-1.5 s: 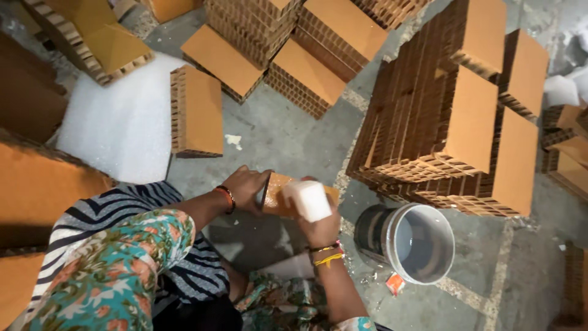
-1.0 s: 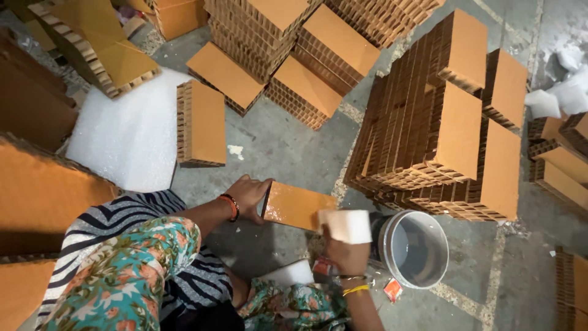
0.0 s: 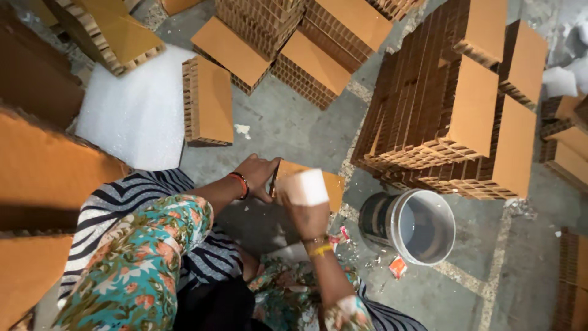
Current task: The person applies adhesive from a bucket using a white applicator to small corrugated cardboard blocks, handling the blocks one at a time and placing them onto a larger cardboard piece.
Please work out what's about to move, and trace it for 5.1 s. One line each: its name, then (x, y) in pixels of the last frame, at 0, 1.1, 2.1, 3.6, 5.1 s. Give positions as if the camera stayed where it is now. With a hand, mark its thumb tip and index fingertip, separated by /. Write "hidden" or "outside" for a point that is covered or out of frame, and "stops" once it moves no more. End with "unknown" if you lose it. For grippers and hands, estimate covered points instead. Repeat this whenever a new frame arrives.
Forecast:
white foam applicator: (306, 188) (339, 203) (399, 243) (339, 154) (298, 152)
small honeycomb cardboard block: (308, 187) (306, 181) (324, 179) (314, 185) (366, 216)
small honeycomb cardboard block: (209, 102) (209, 102) (209, 102) (264, 159) (272, 164)
left hand: (269, 203)/(278, 160) (271, 198)/(281, 157) (288, 192)/(290, 151) (266, 124)/(259, 127) (306, 208)/(317, 202)
right hand: (283, 194)/(291, 182) (317, 202)/(333, 196) (356, 226)/(378, 208) (312, 165)/(319, 155) (383, 254)/(410, 249)

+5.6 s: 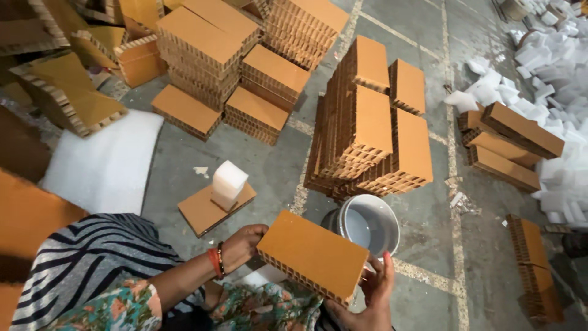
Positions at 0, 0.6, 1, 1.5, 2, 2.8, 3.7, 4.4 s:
white foam applicator: (228, 185) (228, 185) (228, 185) (228, 185) (228, 185) (228, 185) (228, 185) (300, 195)
small honeycomb cardboard block: (312, 255) (374, 293) (407, 263) (407, 263) (379, 281) (366, 284) hidden hidden
small honeycomb cardboard block: (216, 204) (216, 204) (216, 204) (216, 204) (216, 204) (216, 204) (224, 197) (256, 201)
left hand: (264, 243)/(275, 240) (256, 244)/(264, 244) (237, 298)/(258, 280) (234, 285)/(245, 277) (228, 289)/(240, 282) (227, 294)/(238, 286) (200, 240)/(190, 195) (234, 223)/(240, 182)
right hand: (331, 302)/(388, 254) (370, 322)/(411, 308) (424, 307)/(468, 319) (373, 293)/(424, 312) (360, 313)/(407, 305) (342, 307)/(387, 297) (365, 222)/(375, 202) (285, 206)/(301, 194)

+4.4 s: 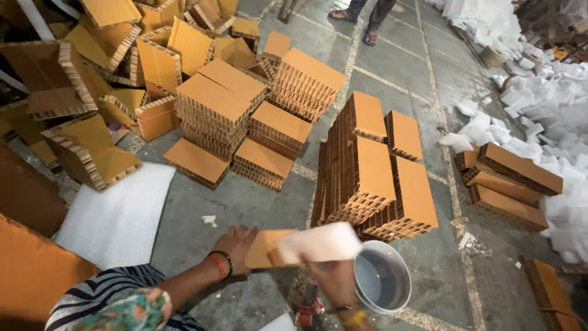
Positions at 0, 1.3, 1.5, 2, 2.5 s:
white foam applicator: (319, 244) (447, 278) (437, 283) (417, 276) (435, 285)
right hand: (303, 256)/(318, 242) (465, 286)/(445, 283) (466, 290)/(438, 286) (405, 286)/(411, 279) (457, 286)/(431, 278)

